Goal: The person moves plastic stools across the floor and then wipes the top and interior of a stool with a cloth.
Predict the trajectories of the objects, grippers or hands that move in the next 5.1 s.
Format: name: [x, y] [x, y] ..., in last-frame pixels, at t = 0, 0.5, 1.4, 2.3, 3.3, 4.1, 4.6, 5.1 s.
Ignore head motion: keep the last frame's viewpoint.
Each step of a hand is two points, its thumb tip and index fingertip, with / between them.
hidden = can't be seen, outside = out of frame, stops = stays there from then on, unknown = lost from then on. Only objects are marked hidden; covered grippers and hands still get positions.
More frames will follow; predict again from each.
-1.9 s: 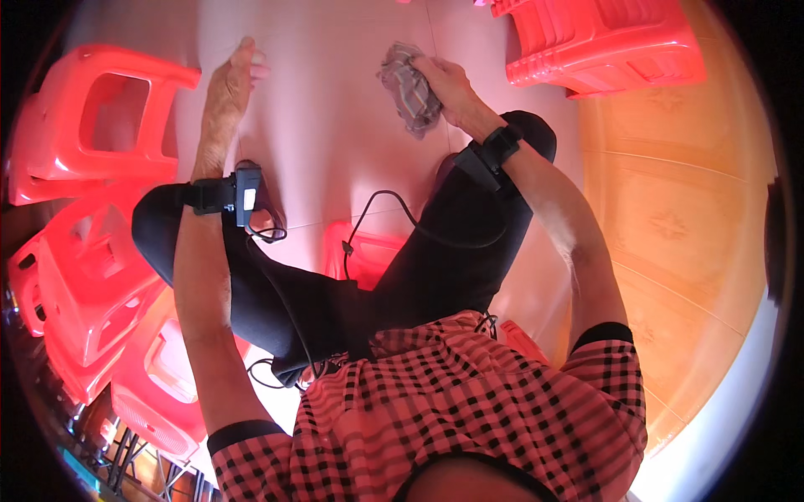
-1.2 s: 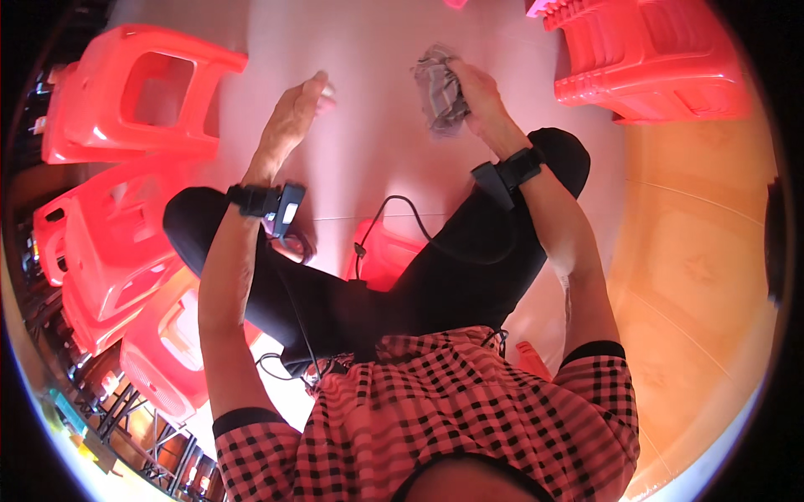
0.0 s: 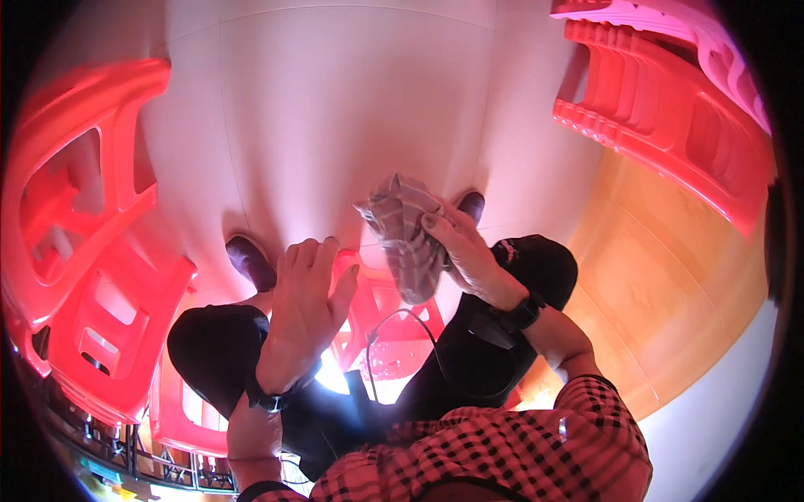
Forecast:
grey striped cloth: [404, 232] [408, 258] [622, 259] [703, 182] [678, 178] [668, 213] [642, 256] [636, 265]
red plastic stool: [714, 151] [714, 151] [714, 151] [704, 144] [692, 140] [685, 161] [673, 195] [682, 205]
left hand: [352, 265]/[339, 241] [372, 265]/[360, 248] [620, 262]/[607, 252] [684, 112]/[656, 94] [689, 115]/[663, 105] [683, 112]/[654, 96] [673, 129]/[650, 110] [703, 123]/[667, 111]
right hand: [434, 213]/[410, 200] [435, 242]/[417, 234] [636, 256]/[628, 243] [718, 183]/[708, 175] [695, 176]/[678, 161] [688, 213]/[671, 194] [660, 261]/[646, 241] [652, 268]/[641, 246]

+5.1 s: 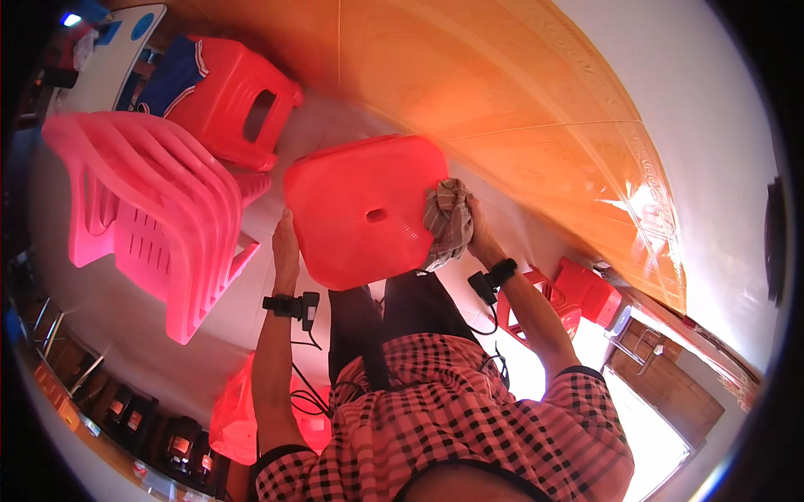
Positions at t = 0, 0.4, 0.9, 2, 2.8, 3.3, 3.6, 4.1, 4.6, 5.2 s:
grey striped cloth: [447, 221] [446, 224] [442, 228] [404, 135] [379, 148] [379, 150] [383, 148] [392, 146] [392, 178] [472, 216]
red plastic stool: [369, 211] [364, 214] [367, 218] [381, 198] [372, 212] [374, 206] [375, 206] [377, 208] [366, 219] [376, 219]
left hand: [289, 206]/[301, 204] [276, 213]/[291, 212] [282, 230]/[296, 230] [395, 252]/[402, 247] [378, 273]/[380, 265] [371, 271]/[374, 257] [377, 267]/[380, 255] [383, 271]/[385, 259] [339, 289]/[342, 280] [290, 235]/[306, 246]
right hand: [474, 190]/[450, 188] [460, 198]/[450, 187] [456, 210]/[459, 202] [380, 91]/[379, 104] [353, 112]/[350, 123] [350, 113]/[345, 125] [350, 111]/[350, 124] [352, 111]/[345, 131] [377, 145]/[363, 152] [457, 172]/[447, 183]

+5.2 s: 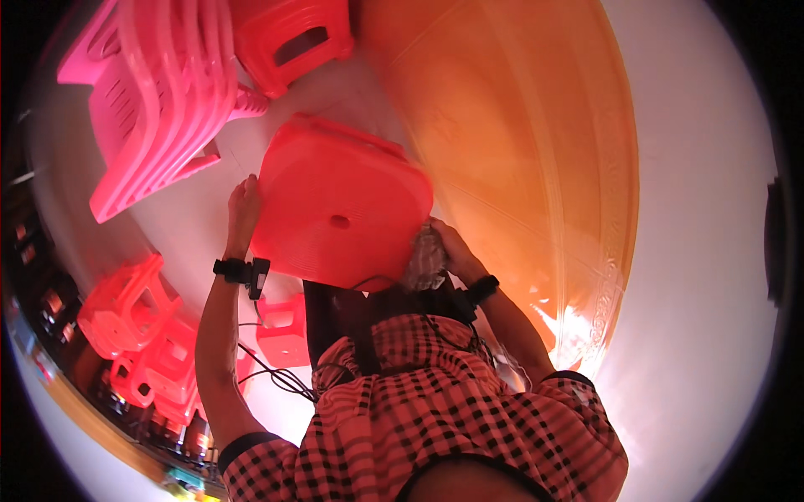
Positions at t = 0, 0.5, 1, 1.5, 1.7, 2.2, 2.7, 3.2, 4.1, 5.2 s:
grey striped cloth: [426, 257] [413, 261] [413, 277] [418, 273] [414, 274] [425, 282] [457, 273] [444, 292] [272, 401] [312, 255]
red plastic stool: [342, 207] [333, 211] [332, 218] [339, 215] [336, 214] [343, 217] [334, 235] [287, 302] [202, 357] [225, 259]
left hand: [255, 171]/[263, 189] [247, 170]/[258, 175] [243, 186]/[255, 194] [247, 189]/[259, 201] [243, 186]/[257, 194] [238, 176]/[255, 193] [256, 156]/[268, 158] [190, 194]/[202, 170] [136, 396]/[136, 374] [194, 268]/[198, 267]
right hand: [439, 211]/[423, 215] [423, 205]/[408, 216] [423, 218]/[409, 225] [428, 221]/[412, 228] [427, 222]/[412, 227] [431, 228]/[413, 233] [467, 213]/[447, 215] [465, 232]/[442, 215] [245, 386]/[227, 370] [282, 236]/[281, 227]

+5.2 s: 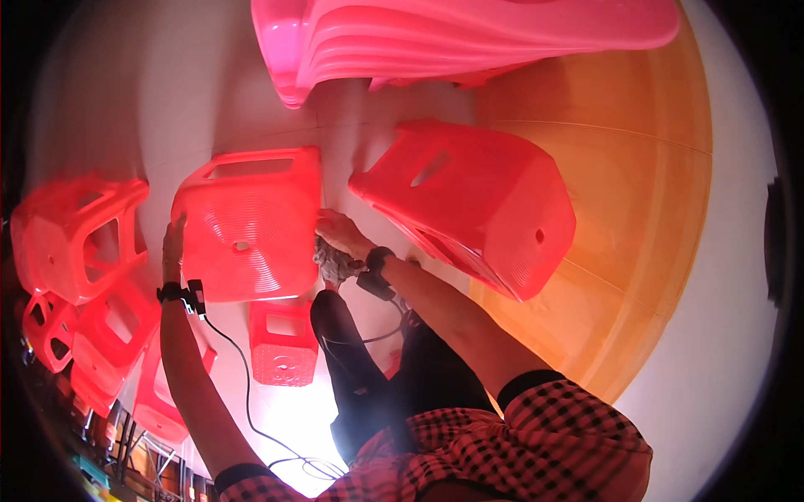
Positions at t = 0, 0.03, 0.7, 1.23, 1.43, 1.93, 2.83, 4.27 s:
grey striped cloth: [334, 259] [319, 265] [407, 327] [450, 277] [450, 267] [442, 275] [457, 295] [508, 314]
red plastic stool: [247, 226] [234, 237] [281, 231] stops
red plastic stool: [496, 213] [496, 213] [509, 220] [517, 229] [518, 229] [509, 224] [535, 236] [654, 299]
left hand: [175, 219]/[174, 221] [172, 225]/[169, 227] [385, 163]/[373, 157] [381, 137]/[363, 141] [372, 141]/[358, 140] [375, 149]/[361, 151] [384, 158]/[357, 153] [447, 179]/[406, 174]
right hand: [308, 225]/[305, 214] [301, 231]/[299, 218] [417, 305]/[408, 307] [475, 251]/[463, 247] [478, 230]/[462, 226] [473, 233]/[452, 232] [485, 249]/[468, 241] [531, 261]/[517, 259]

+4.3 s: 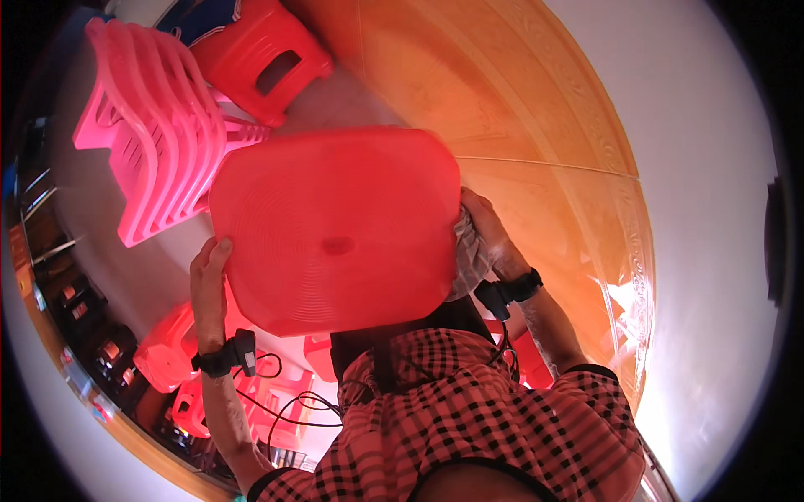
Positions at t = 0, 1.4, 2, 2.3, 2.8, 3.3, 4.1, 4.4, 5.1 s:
grey striped cloth: [467, 255] [522, 366] [553, 382] [507, 341] [475, 306] [476, 307] [487, 288] [477, 258] [448, 229]
red plastic stool: [335, 232] [398, 365] [437, 383] [408, 337] [393, 291] [394, 296] [410, 278] [413, 270] [398, 268]
left hand: [225, 234]/[238, 231] [287, 415]/[269, 368] [337, 431]/[324, 393] [322, 347]/[325, 336] [327, 291]/[326, 282] [332, 296]/[332, 289] [362, 293]/[352, 289] [393, 276]/[379, 274] [383, 312]/[380, 312]
right hand: [464, 183]/[446, 192] [532, 310]/[505, 292] [565, 327]/[541, 317] [512, 299]/[497, 299] [472, 256]/[463, 260] [462, 266]/[463, 269] [468, 264]/[475, 251] [454, 240]/[456, 215] [406, 223]/[406, 196]

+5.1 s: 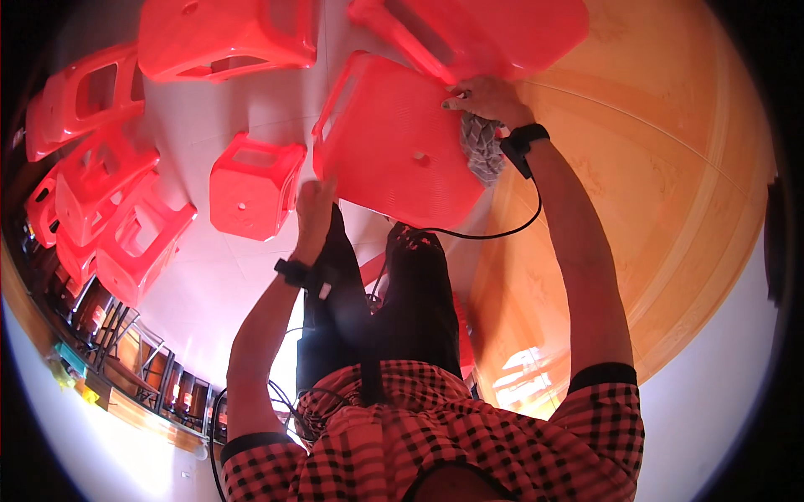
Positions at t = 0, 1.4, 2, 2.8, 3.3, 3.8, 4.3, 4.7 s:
grey striped cloth: [481, 144] [473, 200] [478, 205] [485, 181] [505, 186] [537, 182] [510, 184] [487, 195]
red plastic stool: [400, 142] [404, 159] [410, 157] [410, 142] [423, 140] [447, 132] [427, 140] [416, 146]
left hand: [343, 180]/[335, 178] [366, 171]/[354, 168] [377, 177]/[360, 172] [379, 158]/[354, 153] [422, 158]/[386, 153] [444, 153]/[409, 150] [420, 163]/[380, 158] [382, 171]/[361, 163]
right hand: [450, 104]/[462, 84] [470, 142]/[474, 137] [473, 146]/[478, 140] [469, 128]/[468, 117] [501, 130]/[500, 125] [532, 128]/[529, 128] [504, 134]/[503, 128] [478, 142]/[479, 135]

